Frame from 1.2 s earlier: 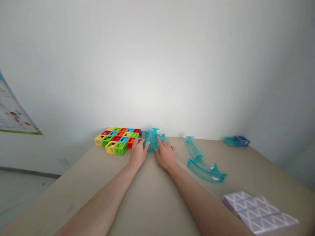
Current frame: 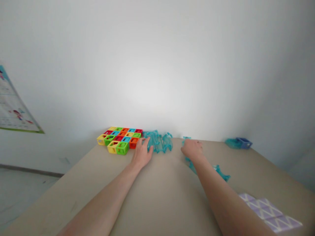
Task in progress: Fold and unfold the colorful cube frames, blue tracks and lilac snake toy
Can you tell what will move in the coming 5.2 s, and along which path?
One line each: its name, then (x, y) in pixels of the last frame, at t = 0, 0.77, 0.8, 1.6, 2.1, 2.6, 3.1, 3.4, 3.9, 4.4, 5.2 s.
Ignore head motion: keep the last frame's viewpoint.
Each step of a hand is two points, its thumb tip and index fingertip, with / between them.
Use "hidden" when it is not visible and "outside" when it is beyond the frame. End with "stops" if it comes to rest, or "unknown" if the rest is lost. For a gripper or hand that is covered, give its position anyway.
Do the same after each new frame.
translucent teal track piece: (188, 143) (166, 140) (166, 140) (168, 141) (170, 138) (160, 135) (173, 135) (170, 140) (178, 145) hidden hidden
curved translucent teal track: (216, 174) (216, 174) (216, 174) (216, 174) (216, 174) (216, 174) (216, 174) (216, 174) (216, 174) (178, 144) (167, 146)
left hand: (151, 146)/(150, 137) (155, 150)/(155, 140) (155, 150)/(155, 140) (154, 152)/(156, 140) (155, 152)/(156, 140) (159, 153)/(164, 143) (154, 151)/(162, 146) (158, 155)/(162, 141) (155, 152)/(159, 140) (163, 158)/(167, 147) (149, 144)/(155, 141)
right hand: (185, 147)/(185, 145) (172, 148)/(170, 136) (172, 148)/(170, 136) (167, 149)/(170, 142) (175, 144)/(173, 138) (165, 142)/(166, 144) (177, 141)/(174, 141) (175, 143)/(175, 141) (187, 160)/(189, 147) (179, 156)/(169, 144) (170, 139)/(171, 135)

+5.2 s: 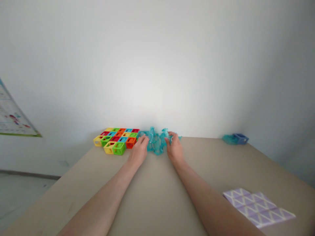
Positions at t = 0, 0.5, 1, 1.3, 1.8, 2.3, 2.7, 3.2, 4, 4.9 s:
lilac and white snake toy: (256, 208) (256, 208) (192, 205) (155, 203) (153, 196) (165, 171) (166, 168) (166, 168) (165, 166) (164, 170)
left hand: (146, 143)/(151, 141) (157, 156)/(160, 142) (171, 176)/(177, 168) (165, 168)/(163, 171) (155, 154)/(152, 163) (158, 151)/(159, 152) (159, 155)/(159, 158) (154, 152)/(159, 145) (153, 148)/(152, 152) (158, 152)/(157, 154)
right hand: (166, 138)/(168, 134) (165, 145)/(165, 137) unknown

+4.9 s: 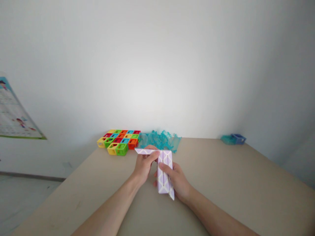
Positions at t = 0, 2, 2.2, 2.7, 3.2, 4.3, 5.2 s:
lilac and white snake toy: (164, 168) (165, 180) (161, 180) (158, 164) (163, 154) (156, 156) (158, 159)
left hand: (159, 152)/(157, 154) (156, 150)/(163, 152) (161, 153)/(163, 154) (153, 147)/(157, 149) (161, 153)/(159, 160) (159, 151)/(156, 158) (163, 155)/(161, 152)
right hand: (160, 163)/(158, 168) (161, 166)/(158, 174) (156, 169)/(159, 174) (154, 171)/(156, 171) (157, 166)/(160, 160) (162, 169)/(159, 166) (164, 159)/(163, 161)

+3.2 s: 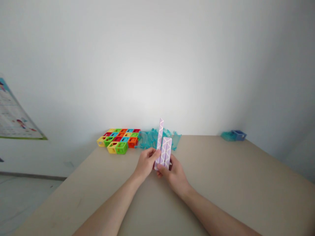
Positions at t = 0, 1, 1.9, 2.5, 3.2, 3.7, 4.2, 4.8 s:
lilac and white snake toy: (163, 151) (156, 154) (159, 156) (159, 154) (160, 157) (164, 160) (164, 163) (149, 148)
left hand: (161, 150)/(159, 158) (159, 149)/(156, 156) (163, 153)/(161, 149) (157, 146)/(155, 151) (161, 151)/(158, 147) (160, 155)/(162, 143) (163, 153)/(165, 149) (146, 144)/(150, 150)
right hand: (157, 164)/(160, 158) (162, 167)/(160, 163) (164, 156)/(164, 159) (161, 161)/(162, 160) (164, 159)/(159, 165) (168, 160)/(162, 169) (162, 160)/(161, 168) (153, 172)/(154, 174)

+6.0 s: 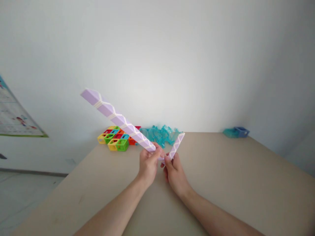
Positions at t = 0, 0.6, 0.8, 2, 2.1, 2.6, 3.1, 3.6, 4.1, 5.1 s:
lilac and white snake toy: (141, 139) (133, 149) (132, 148) (130, 149) (130, 149) (135, 151) (146, 162) (154, 163) (160, 166) (160, 170)
left hand: (161, 147)/(158, 150) (142, 144)/(137, 154) (141, 144)/(136, 154) (134, 143)/(130, 153) (135, 143)/(130, 153) (135, 143)/(130, 153) (138, 140)/(135, 149) (149, 139)/(155, 146) (157, 143)/(159, 153) (162, 152)/(159, 157)
right hand: (165, 155)/(166, 159) (161, 157)/(159, 161) (159, 160)/(161, 164) (159, 163)/(161, 152) (157, 167)/(156, 159) (158, 164)/(157, 171) (156, 165)/(153, 183) (156, 162)/(152, 174) (162, 161)/(151, 170) (160, 161)/(154, 177)

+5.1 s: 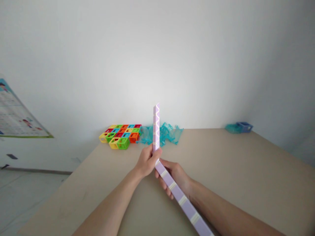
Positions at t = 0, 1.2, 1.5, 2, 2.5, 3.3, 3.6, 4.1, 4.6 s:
lilac and white snake toy: (159, 167) (163, 163) (157, 156) (151, 147) (160, 149) (155, 141) (165, 137) (173, 128) (166, 139)
left hand: (161, 150)/(159, 154) (161, 150)/(165, 154) (152, 139)/(158, 149) (153, 138)/(152, 147) (161, 145)/(164, 152) (152, 145)/(156, 142) (153, 152)/(161, 148) (154, 145)/(154, 138) (156, 146)/(159, 141)
right hand: (160, 158)/(154, 174) (161, 159)/(156, 169) (161, 158)/(159, 170) (163, 151)/(158, 156) (174, 145)/(175, 150) (172, 151)/(170, 145) (177, 144)/(177, 144) (185, 136)/(183, 133) (171, 149)/(170, 149)

